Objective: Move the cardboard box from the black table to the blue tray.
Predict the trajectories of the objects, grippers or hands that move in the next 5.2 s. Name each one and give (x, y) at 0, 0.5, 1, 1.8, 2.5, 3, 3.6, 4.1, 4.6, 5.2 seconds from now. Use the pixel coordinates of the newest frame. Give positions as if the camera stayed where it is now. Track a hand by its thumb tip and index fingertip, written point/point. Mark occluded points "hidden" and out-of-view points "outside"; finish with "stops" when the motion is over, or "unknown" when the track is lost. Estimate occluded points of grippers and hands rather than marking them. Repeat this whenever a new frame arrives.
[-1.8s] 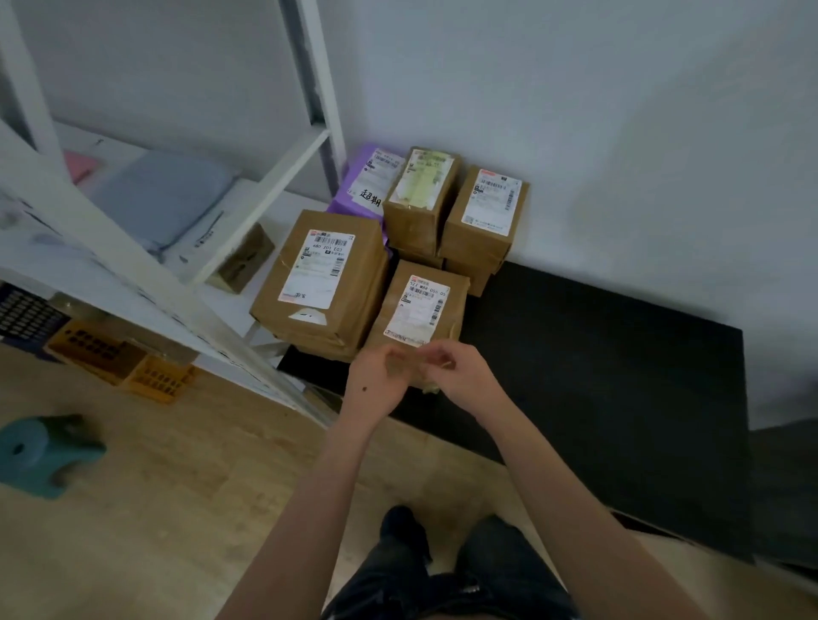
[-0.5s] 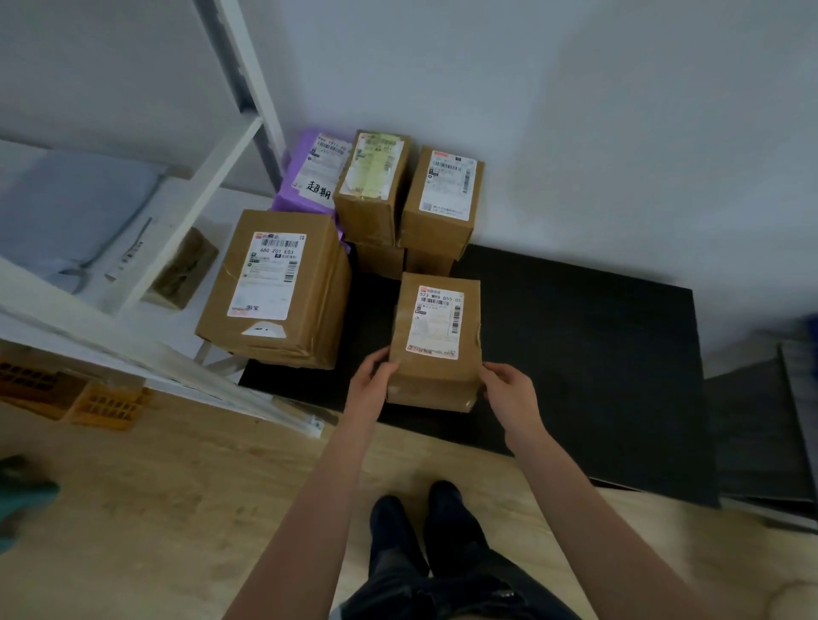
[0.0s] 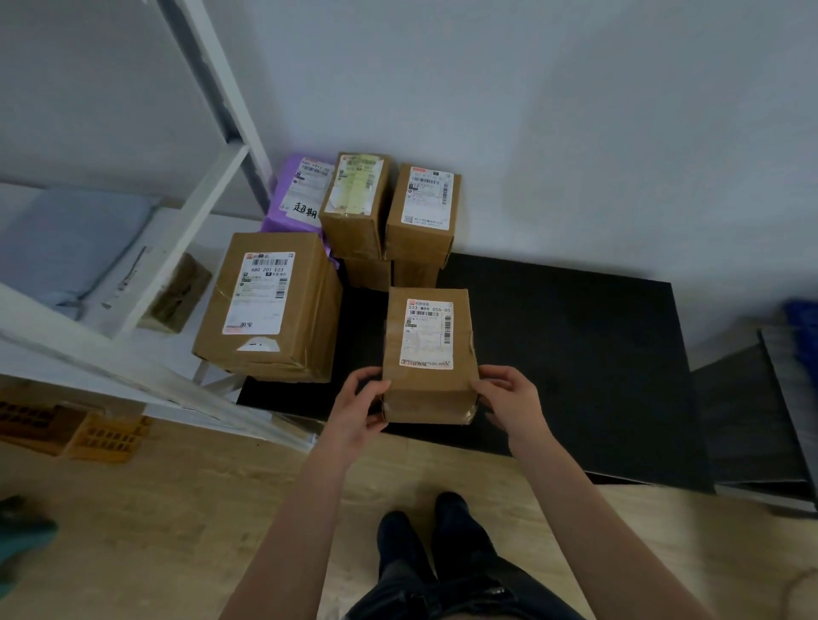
cardboard box with red-edged white label: (429, 348) (424, 328) (436, 287) (623, 338) outside outside outside outside outside outside
left hand: (391, 384)/(387, 373) (379, 380)/(373, 357) (385, 353)/(377, 329) (556, 385)/(551, 353) outside outside outside outside outside outside
right hand: (472, 378)/(480, 367) (471, 371)/(476, 352) (490, 344)/(489, 338) (681, 413)/(672, 384) outside outside outside outside outside outside

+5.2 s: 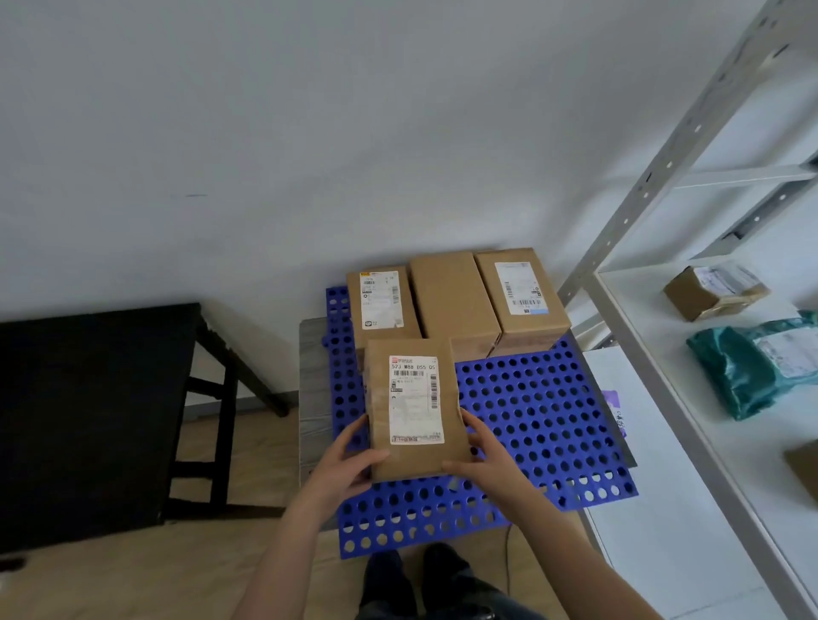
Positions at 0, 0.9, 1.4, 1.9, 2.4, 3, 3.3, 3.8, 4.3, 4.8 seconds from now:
cardboard box with red-edged white label: (414, 408) (401, 416) stops
left hand: (392, 455)/(372, 417) (375, 456)/(356, 426) (357, 435)/(347, 421) (303, 442)/(308, 431) (151, 566)/(150, 561) outside outside outside outside outside
right hand: (440, 469)/(457, 412) (430, 470)/(442, 414) (440, 416)/(446, 382) (407, 410)/(396, 395) (297, 475)/(277, 469) outside outside outside outside outside

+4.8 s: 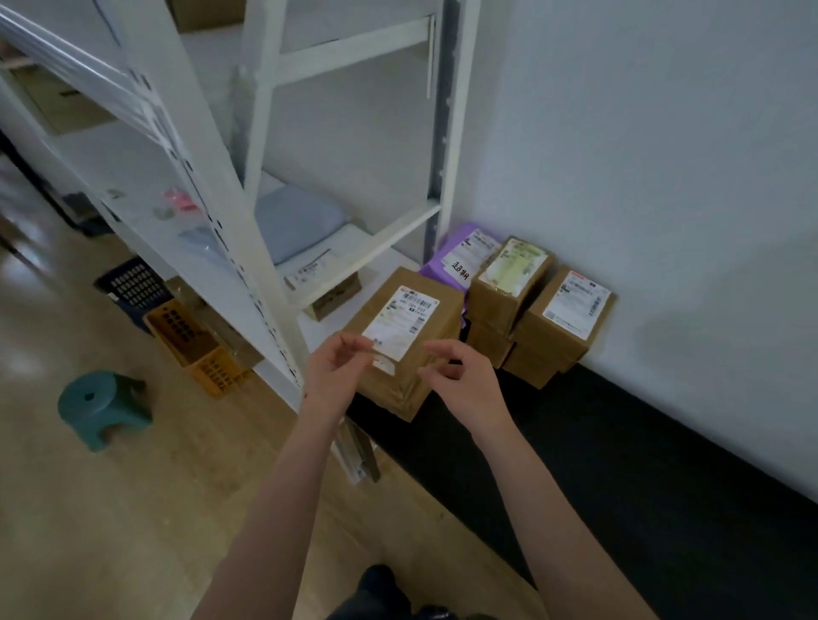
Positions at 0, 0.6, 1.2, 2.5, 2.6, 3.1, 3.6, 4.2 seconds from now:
cardboard box with white label and torn sticker: (401, 329) (401, 329) (410, 328) (785, 529) outside outside outside hidden
left hand: (370, 353)/(373, 347) (370, 343)/(350, 334) (359, 335)/(361, 333) (689, 529)/(694, 466) (760, 608)/(754, 528) outside outside outside
right hand: (415, 368)/(421, 344) (398, 363)/(419, 343) (411, 376)/(426, 356) outside outside unknown

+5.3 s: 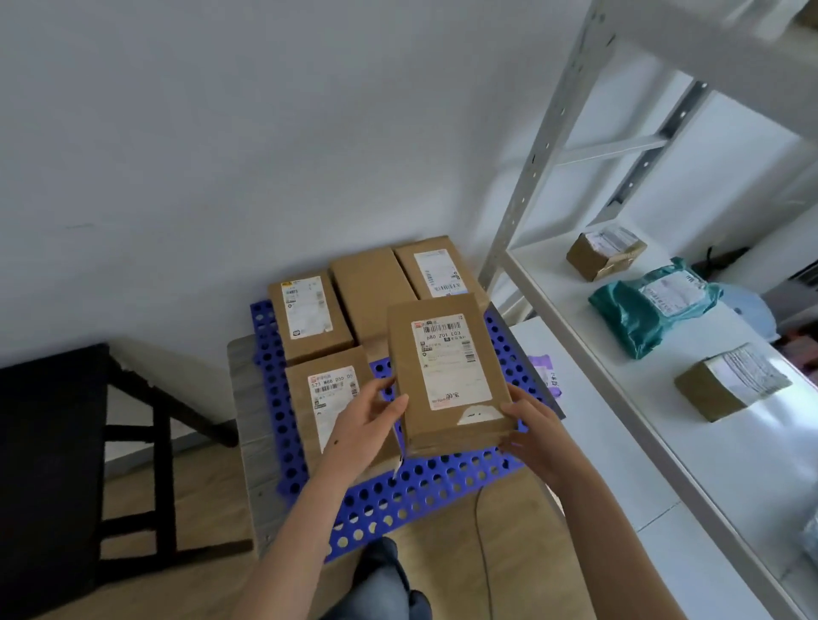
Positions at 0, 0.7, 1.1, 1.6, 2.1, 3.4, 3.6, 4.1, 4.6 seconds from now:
cardboard box with white label and torn sticker: (449, 372) (440, 359) (432, 380) stops
left hand: (408, 397)/(404, 381) (405, 364)/(394, 386) (391, 387)/(381, 395) (399, 401)/(355, 383) (392, 407)/(354, 383) (368, 434)/(305, 415) (361, 422)/(306, 404) (351, 420)/(348, 426) (301, 479)/(302, 492)
right hand: (497, 410)/(487, 387) (487, 385)/(473, 371) (476, 410)/(465, 387) (464, 410)/(461, 384) (461, 411)/(458, 383) (459, 407)/(459, 379) (456, 403)/(457, 372) (454, 377)/(449, 357) (389, 416)/(377, 408)

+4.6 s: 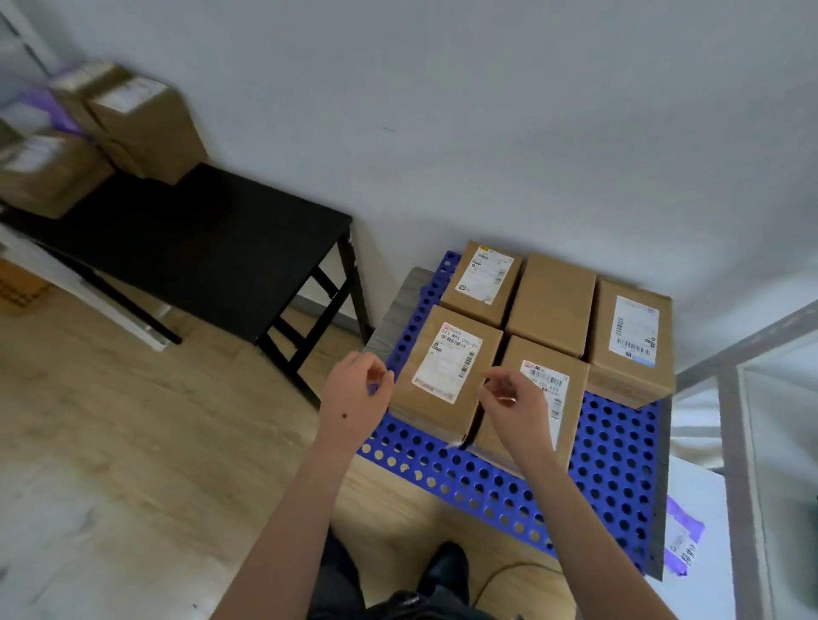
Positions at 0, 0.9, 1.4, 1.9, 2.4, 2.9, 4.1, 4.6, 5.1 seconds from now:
cardboard box with crooked white label: (46, 170) (46, 170) (46, 170) (46, 170) (46, 170) (46, 170) (33, 171) (24, 158) (53, 172)
left hand: (389, 372)/(384, 380) (119, 309)/(100, 313) (48, 239)/(34, 236) outside outside outside outside outside outside
right hand: (481, 391)/(477, 375) (184, 316)/(165, 304) (89, 247)/(62, 233) (27, 205)/(2, 193) outside outside/(11, 157) (12, 168)/(31, 159) outside/(40, 149) (27, 174)/(61, 174)

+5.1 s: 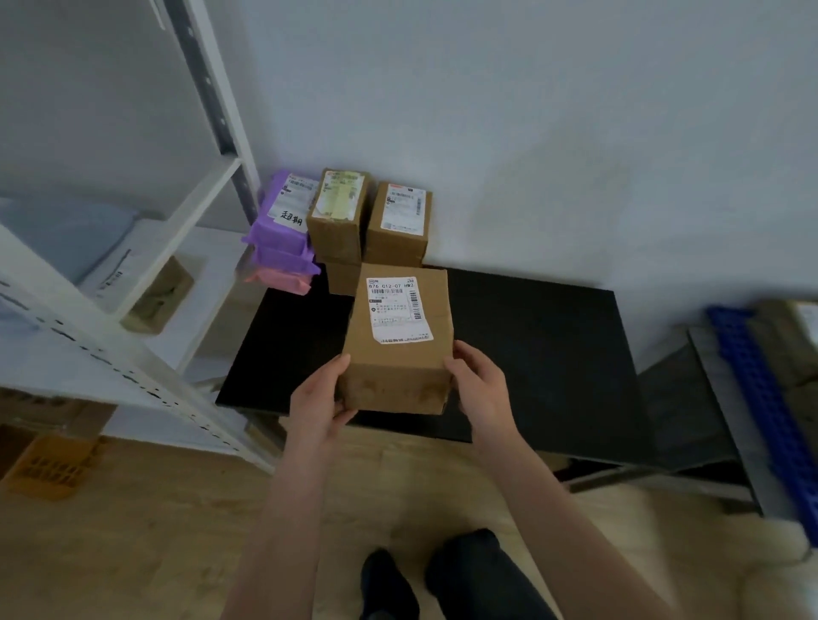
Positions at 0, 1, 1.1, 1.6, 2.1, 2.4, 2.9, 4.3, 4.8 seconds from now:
cardboard box with crooked white label: (400, 334) (812, 477) outside outside outside outside outside outside outside
left hand: (349, 359)/(345, 361) (759, 509)/(774, 496) (806, 538)/outside outside outside outside outside outside outside
right hand: (447, 354)/(457, 339) outside outside outside outside outside outside outside outside

